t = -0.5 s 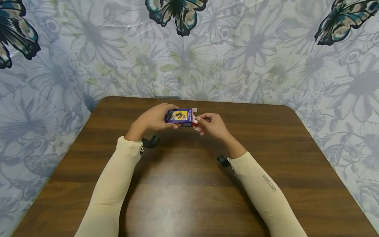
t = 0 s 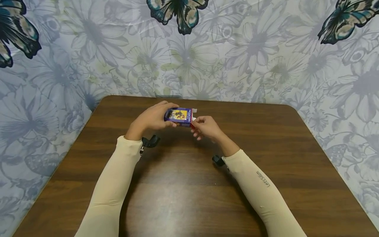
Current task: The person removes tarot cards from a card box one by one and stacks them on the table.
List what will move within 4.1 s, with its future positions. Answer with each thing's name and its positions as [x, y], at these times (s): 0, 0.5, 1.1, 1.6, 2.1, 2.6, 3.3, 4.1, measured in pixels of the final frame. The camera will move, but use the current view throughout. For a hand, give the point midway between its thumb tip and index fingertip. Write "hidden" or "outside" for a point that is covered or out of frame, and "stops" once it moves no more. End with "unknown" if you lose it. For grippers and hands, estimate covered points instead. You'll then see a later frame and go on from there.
tarot card with blue artwork: hidden [194, 116] [194, 116] [195, 114] [203, 113] [217, 121] [225, 136] [222, 140]
right hand: [191, 124] [194, 123] [197, 120] [199, 118] [216, 109] [227, 111] [230, 128] [209, 116]

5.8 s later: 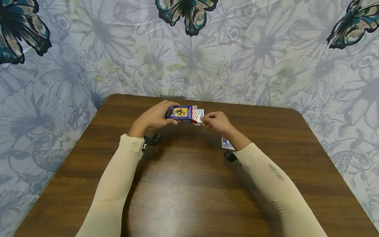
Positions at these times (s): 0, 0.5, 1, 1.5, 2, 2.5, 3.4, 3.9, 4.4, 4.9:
white card with printed text: [197, 115] [206, 115] [227, 131] [230, 138] [228, 142] stops
yellow tarot card with red and blue figure: hidden hidden hidden hidden hidden hidden [195, 114] [198, 113] [210, 109] [228, 128]
right hand: [201, 121] [218, 114] [230, 118] [234, 130] [221, 115] [197, 120] [196, 121] [205, 113] [223, 101] [233, 115]

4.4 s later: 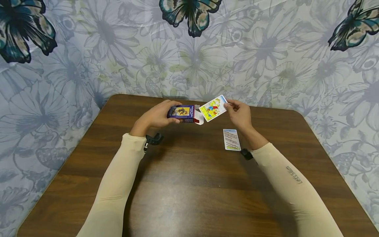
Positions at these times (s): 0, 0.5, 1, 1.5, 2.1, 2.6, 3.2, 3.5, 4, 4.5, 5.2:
yellow tarot card with red and blue figure: [214, 108] [231, 127] [230, 138] [230, 141] stops
tarot card with yellow-robed figure: hidden hidden hidden hidden hidden [198, 115] [200, 115] [203, 113] [209, 112] [224, 119] [231, 134]
right hand: [225, 102] [235, 116] [232, 129] [229, 124] [196, 121] [198, 122] [207, 120] [213, 117] [222, 112] [234, 110] [234, 124]

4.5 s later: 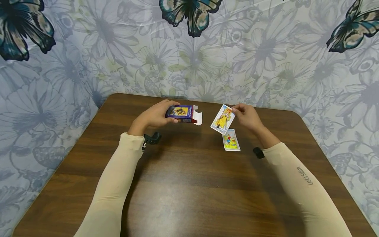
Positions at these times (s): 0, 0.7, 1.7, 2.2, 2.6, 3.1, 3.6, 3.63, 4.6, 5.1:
tarot card with yellow-robed figure: [223, 119] [230, 134] [229, 142] [229, 142] [229, 142] [229, 142] [229, 142] [229, 142] [229, 142] hidden
pale blue and green tarot card: hidden hidden hidden hidden [195, 116] [197, 116] [202, 115] [202, 115] [226, 127] [230, 137]
right hand: [233, 110] [232, 124] [219, 117] [194, 120] [194, 123] [201, 121] [210, 119] [211, 119] [228, 115] [232, 127]

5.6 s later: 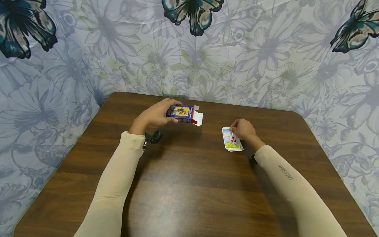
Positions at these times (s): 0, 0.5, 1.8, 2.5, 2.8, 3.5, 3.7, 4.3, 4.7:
tarot card with purple angel and sun: hidden hidden [197, 116] [203, 115] [206, 115] [221, 122] [227, 126] [229, 136] [229, 138]
right hand: [232, 129] [219, 122] [200, 123] [211, 119] [217, 115] [227, 111] [232, 114] [233, 126] [232, 128]

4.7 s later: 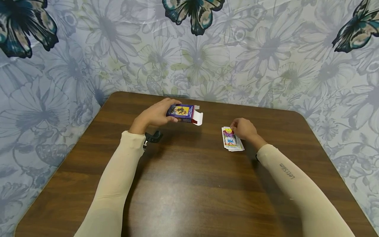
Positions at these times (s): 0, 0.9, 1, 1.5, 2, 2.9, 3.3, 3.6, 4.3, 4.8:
tarot card with red-robed figure: hidden hidden hidden [197, 115] [198, 115] [210, 112] [220, 119] [228, 127] [228, 137] [228, 137]
right hand: [233, 128] [195, 119] [194, 119] [197, 121] [202, 119] [221, 111] [228, 110] [233, 116] [232, 128] [232, 129]

